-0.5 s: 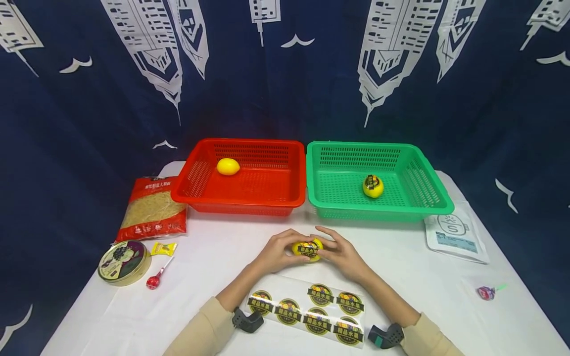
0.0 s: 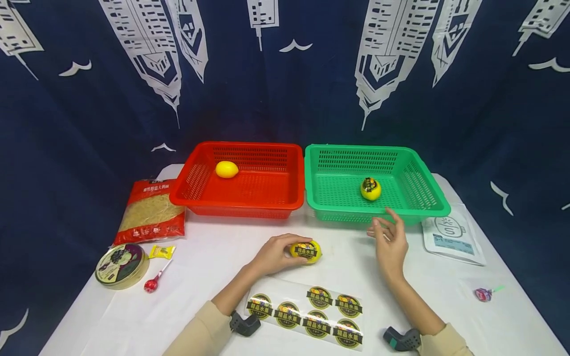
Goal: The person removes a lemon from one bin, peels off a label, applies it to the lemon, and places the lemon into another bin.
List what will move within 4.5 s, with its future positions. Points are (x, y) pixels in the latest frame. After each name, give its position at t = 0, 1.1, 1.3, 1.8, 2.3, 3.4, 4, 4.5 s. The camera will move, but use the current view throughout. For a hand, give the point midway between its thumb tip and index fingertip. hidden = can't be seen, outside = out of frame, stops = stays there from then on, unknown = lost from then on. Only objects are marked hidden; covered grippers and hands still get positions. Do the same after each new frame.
yellow lemon: (306, 252) (357, 147) (352, 160) (348, 182) stops
left hand: (316, 251) (367, 146) (363, 159) (359, 177) (356, 167) (210, 201) stops
right hand: (386, 215) (409, 210) (409, 210) (409, 211) (408, 210) (277, 132) (227, 144) (223, 161)

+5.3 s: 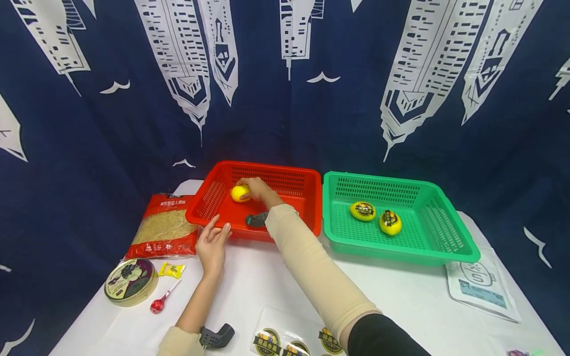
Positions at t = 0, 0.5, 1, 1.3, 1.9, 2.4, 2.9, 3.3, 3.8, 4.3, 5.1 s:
yellow lemon: (241, 193) (244, 180) (280, 217) (313, 271) (328, 293) (330, 288) stops
sheet of round labels: (308, 343) (308, 343) (308, 343) (308, 343) (308, 343) (308, 343) (314, 327) (313, 328) (314, 330) (310, 333) (310, 340)
round black and gold label: (330, 339) (330, 339) (330, 339) (330, 339) (330, 339) (330, 339) (330, 319) (329, 318) (329, 318) (335, 318) (339, 290)
left hand: (229, 219) (229, 219) (230, 218) (230, 219) (226, 221) (304, 301) (300, 305) (296, 306) (298, 308) (291, 310) (330, 284)
right hand: (244, 192) (247, 178) (286, 216) (316, 271) (331, 292) (348, 291) (343, 312) (340, 313) (339, 315) (355, 314) (352, 283)

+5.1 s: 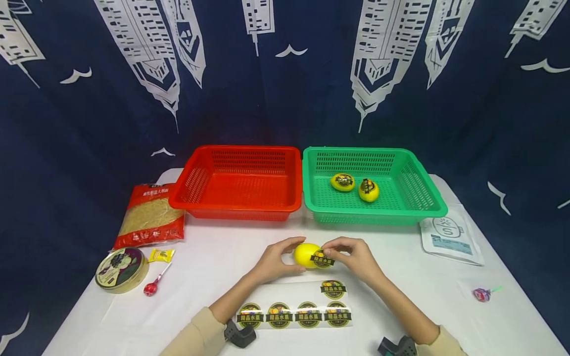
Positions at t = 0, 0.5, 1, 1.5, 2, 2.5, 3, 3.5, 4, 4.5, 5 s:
round black and gold label: (322, 259) (311, 256) (310, 255) (311, 256) (312, 256) (313, 258) (312, 258) stops
right hand: (330, 250) (318, 246) (316, 247) (316, 253) (315, 256) (314, 258) (314, 258) (314, 259) (319, 254) (318, 250) (320, 247)

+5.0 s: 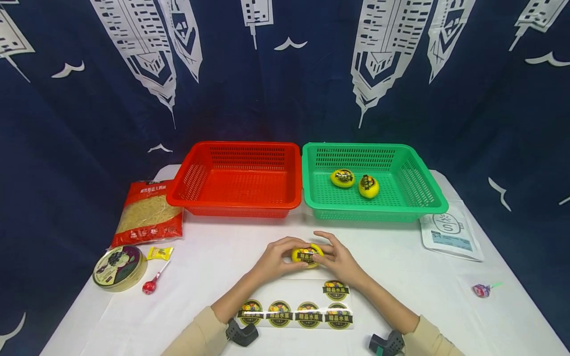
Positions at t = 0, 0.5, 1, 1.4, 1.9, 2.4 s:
yellow lemon: (307, 256) (307, 256) (307, 257) (306, 257) (331, 188) (348, 180)
round black and gold label: (307, 255) (307, 257) (307, 256) (306, 257) (331, 188) (350, 179)
left hand: (315, 255) (314, 258) (314, 257) (314, 257) (338, 189) (358, 180)
right hand: (320, 244) (324, 245) (364, 222) (399, 205) stops

